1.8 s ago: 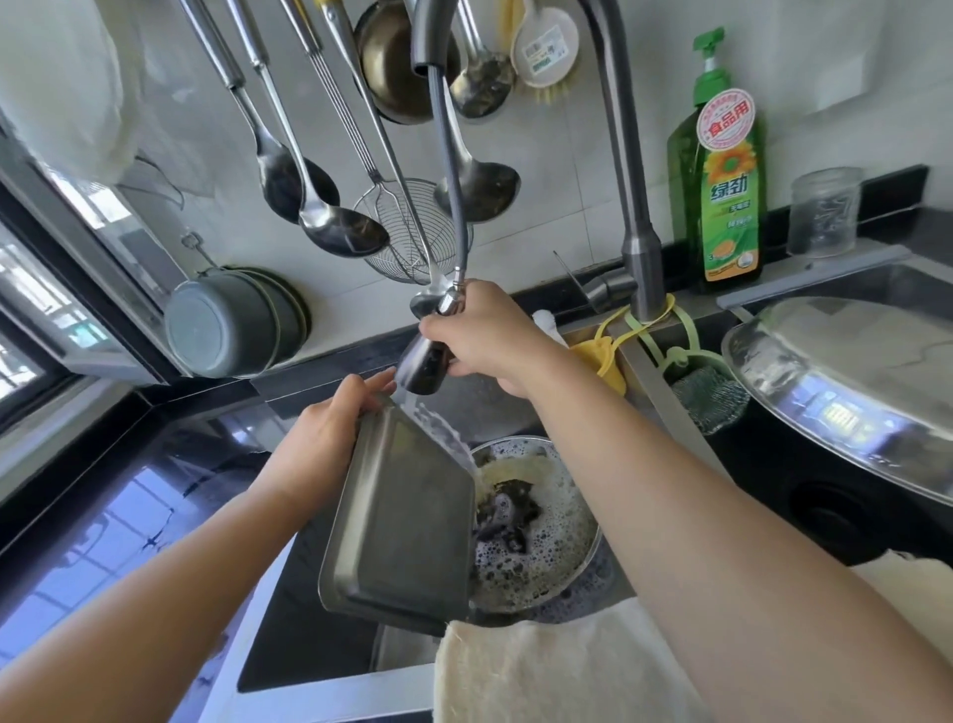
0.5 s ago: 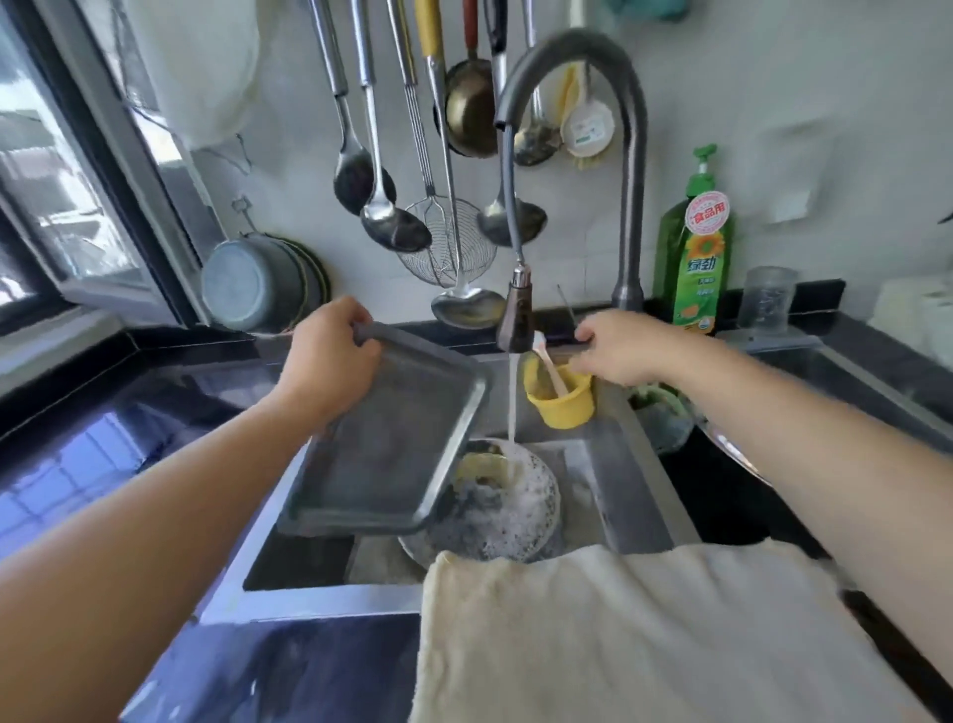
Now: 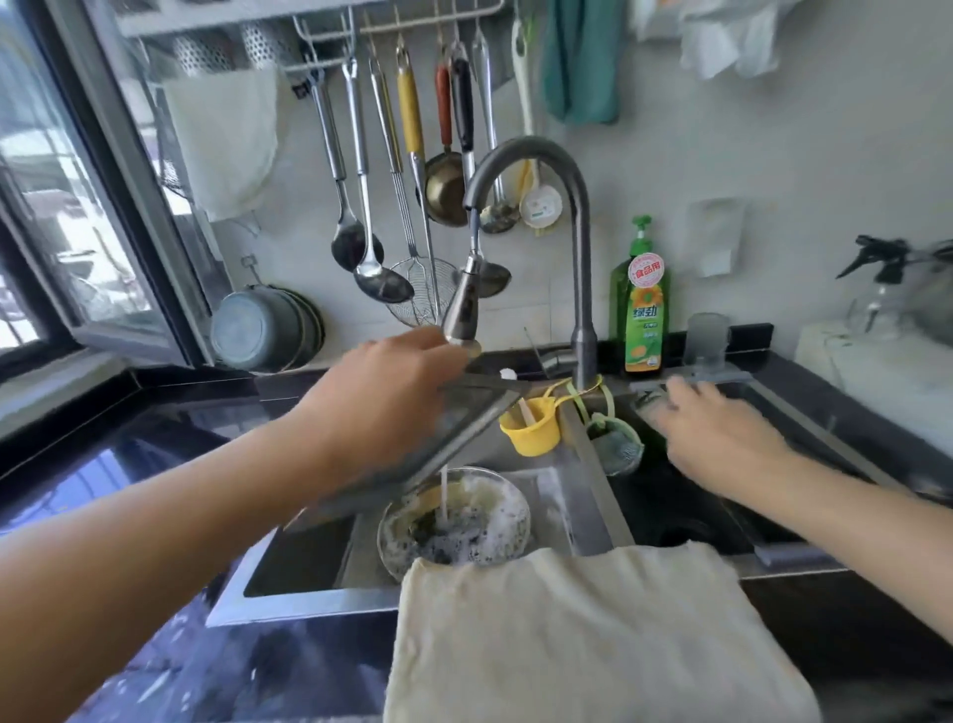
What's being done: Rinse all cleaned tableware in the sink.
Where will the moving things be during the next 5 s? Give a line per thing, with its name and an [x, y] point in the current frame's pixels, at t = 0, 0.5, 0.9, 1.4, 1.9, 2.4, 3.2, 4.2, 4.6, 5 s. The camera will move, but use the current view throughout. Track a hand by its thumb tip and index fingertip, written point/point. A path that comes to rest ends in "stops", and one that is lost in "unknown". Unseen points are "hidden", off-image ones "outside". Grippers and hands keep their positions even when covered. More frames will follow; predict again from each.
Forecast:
rectangular metal tray: [429, 440] [689, 442] [759, 465] hidden hidden hidden hidden hidden hidden hidden
pull-out faucet spray head: [463, 304] [463, 304] [463, 304] [463, 304] [463, 304] [463, 304] [463, 304] [440, 270] [461, 318] [434, 398]
large oval steel platter: [663, 414] [801, 419] [798, 393] [731, 442] [668, 434] stops
black perforated disc: hidden hidden hidden hidden hidden hidden [473, 550] [419, 483] [422, 470] [454, 474]
left hand: [438, 385]/[442, 382] [682, 474]/[679, 492] [691, 493]/[735, 475] [431, 486]/[452, 498] [392, 530]/[392, 539] [465, 546]/[428, 505] [478, 531]/[457, 535] [389, 483]/[409, 474] [396, 473]/[406, 469] [415, 487]/[428, 467]
right hand: [685, 431]/[669, 417] [744, 363]/[772, 372] [738, 380]/[771, 381] [642, 457]/[671, 412] [506, 453]/[507, 461] [514, 455]/[508, 463] [508, 467]/[500, 476] [437, 243]/[447, 249] [458, 292]/[464, 288] [423, 384]/[435, 372]

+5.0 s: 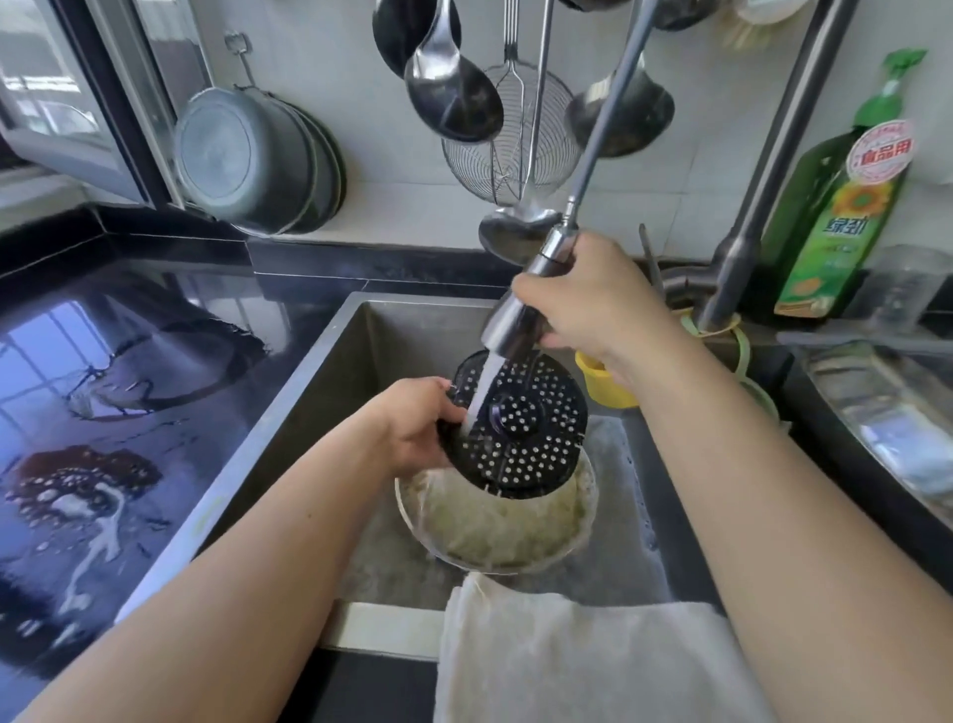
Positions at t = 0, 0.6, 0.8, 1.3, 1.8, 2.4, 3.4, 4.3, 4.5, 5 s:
pull-out faucet spray head: [524, 309] [583, 324] [604, 319] [553, 322] [600, 329] [569, 328] [599, 327] [559, 297] [604, 36] [604, 36]
black perforated disc: [514, 422] [514, 414] [519, 417] [524, 423] [496, 392] [545, 417] [507, 437] [470, 456] [483, 459] [525, 443]
left hand: [456, 429]/[478, 405] [456, 417]/[477, 388] [464, 417]/[484, 390] [475, 413]/[491, 388] [451, 384]/[467, 379] [493, 406]/[502, 396] [468, 389]/[485, 396] [443, 386]/[448, 414] [440, 408]/[449, 420] [480, 423]/[486, 422]
right hand: [507, 282]/[524, 266] [573, 293]/[584, 273] [584, 289]/[606, 265] [547, 297]/[546, 277] [588, 302]/[591, 286] [562, 297]/[563, 284] [581, 300]/[596, 284] [572, 343]/[557, 301] [644, 282]/[631, 278] [717, 308]/[704, 267]

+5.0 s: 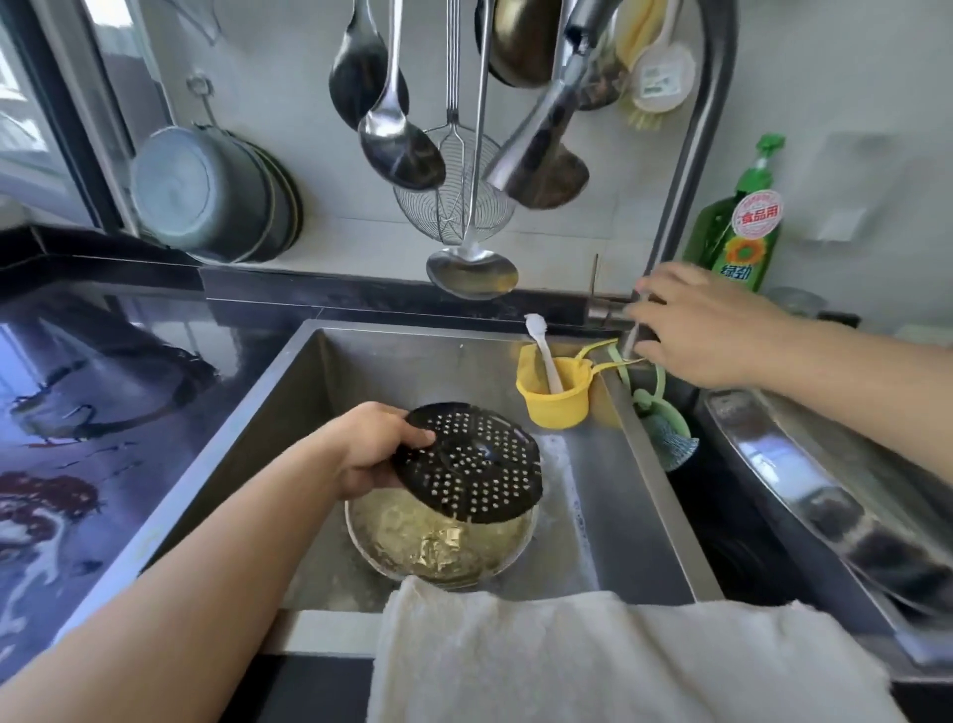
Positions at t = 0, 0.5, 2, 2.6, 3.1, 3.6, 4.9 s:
large oval steel platter: [841, 484] [859, 467] [866, 415] [822, 461] [787, 452] stops
black perforated disc: [468, 461] [533, 426] [830, 495] hidden hidden hidden hidden
round steel pan: [441, 529] [441, 529] [441, 529] [441, 529] [452, 504] [443, 507] [397, 421]
left hand: [425, 443]/[432, 442] [499, 374]/[500, 382] [779, 466]/[775, 490] [616, 404]/[618, 424] [403, 496]/[383, 514] [365, 557]/[360, 557] [367, 343]/[357, 348]
right hand: [630, 339]/[621, 304] [800, 547]/[811, 422] outside [809, 552]/[861, 464] [598, 417]/[602, 391] [550, 440]/[541, 451] [551, 435]/[544, 424]

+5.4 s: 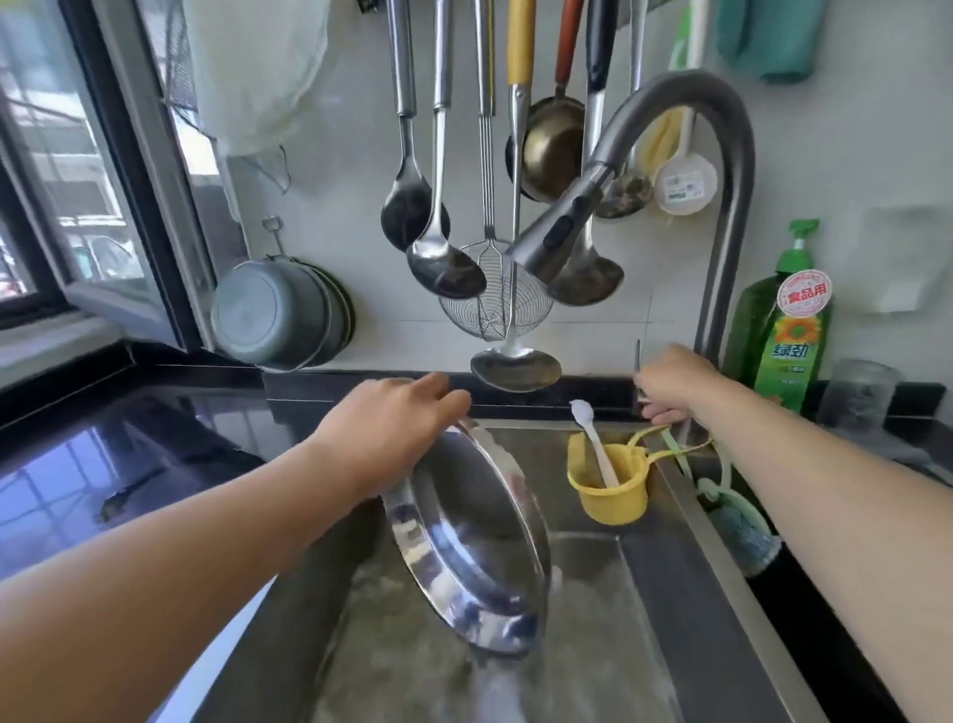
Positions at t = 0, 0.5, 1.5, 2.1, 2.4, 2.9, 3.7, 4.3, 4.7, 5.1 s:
pull-out faucet spray head: [555, 234] [555, 234] [564, 351] [514, 398] [560, 401] [532, 402] [536, 402] [524, 402] [545, 401] [564, 407]
round steel pan: [468, 534] [461, 559] [465, 560] [498, 580] [492, 582] [498, 570] [484, 571] [486, 576] [462, 544] [442, 534]
thin metal faucet lever: [637, 365] [636, 396] [636, 396] hidden hidden hidden hidden hidden hidden hidden
left hand: [399, 438]/[441, 410] [411, 433]/[430, 412] [439, 450]/[419, 418] [445, 517]/[466, 495] [416, 509]/[447, 492] [423, 500]/[446, 483] [418, 502]/[440, 480] [424, 507]/[443, 487] [385, 482]/[400, 458] [370, 483]/[376, 452]
right hand: [645, 384]/[648, 381] [598, 276]/[600, 262] [572, 298]/[569, 321] [523, 355]/[528, 364] [557, 359]/[565, 360] [535, 354]/[543, 369] [539, 356]/[543, 364] [533, 355]/[536, 364] [547, 358]/[550, 362] [565, 364]/[566, 368]

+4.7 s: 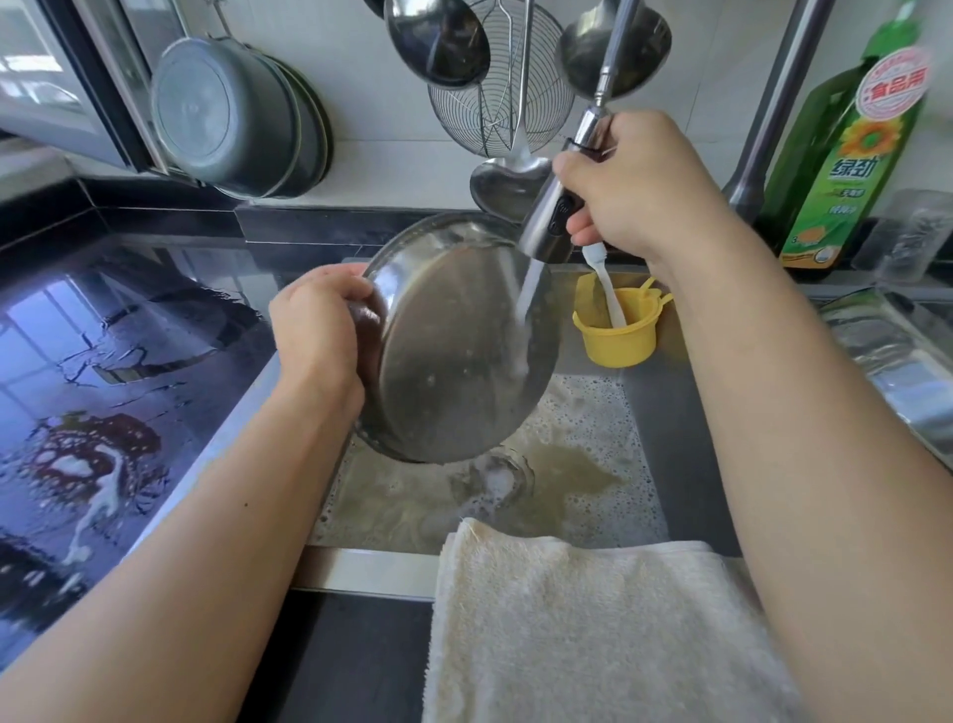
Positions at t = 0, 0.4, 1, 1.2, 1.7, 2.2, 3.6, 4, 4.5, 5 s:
pull-out faucet spray head: [558, 212] [581, 219] [569, 223] [593, 223] [583, 226] [580, 227] [662, 208] [637, 201] [540, 179] [574, 204]
round steel pan: [457, 340] [438, 348] [425, 362] [447, 351] [482, 362] [471, 360] [461, 330] [478, 368] [498, 404] [486, 371]
left hand: [373, 302]/[388, 273] [359, 311]/[364, 279] [366, 313]/[371, 303] [374, 314]/[350, 267] [412, 307]/[391, 286] [399, 313]/[372, 286] [490, 184]/[472, 164] [379, 267]/[399, 257] [364, 397]/[386, 389] [371, 350]/[388, 346]
right hand: [566, 148]/[569, 158] [588, 157]/[588, 166] [575, 159]/[576, 164] [595, 165]/[596, 171] [587, 163]/[590, 164] [579, 160]/[583, 166] [645, 153]/[663, 146] [621, 156]/[635, 156] [542, 143]/[549, 144] [564, 158]/[568, 156]

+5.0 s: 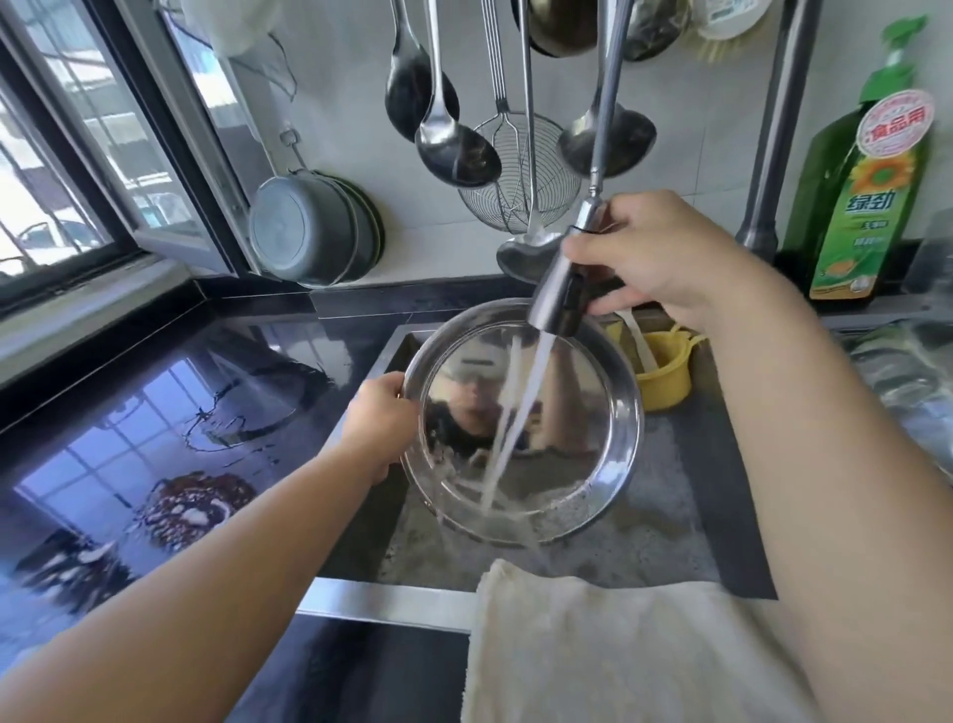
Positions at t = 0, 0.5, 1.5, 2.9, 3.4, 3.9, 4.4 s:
pull-out faucet spray head: [566, 288] [587, 269] [577, 83] stops
round steel pan: [520, 422] [518, 449] [449, 404] [566, 342] [651, 348] [731, 358] [654, 311]
left hand: [418, 409]/[432, 405] [396, 447]/[421, 444] [433, 286]/[418, 286] [421, 378]/[421, 393] [440, 458]/[449, 443] [430, 472]/[460, 453] [466, 289]/[505, 309]
right hand: [561, 245]/[565, 243] [584, 232]/[594, 229] [650, 279]/[618, 249] [668, 251]/[660, 333] [794, 230]/[766, 317] [935, 233]/[914, 293] [879, 168]/[837, 191]

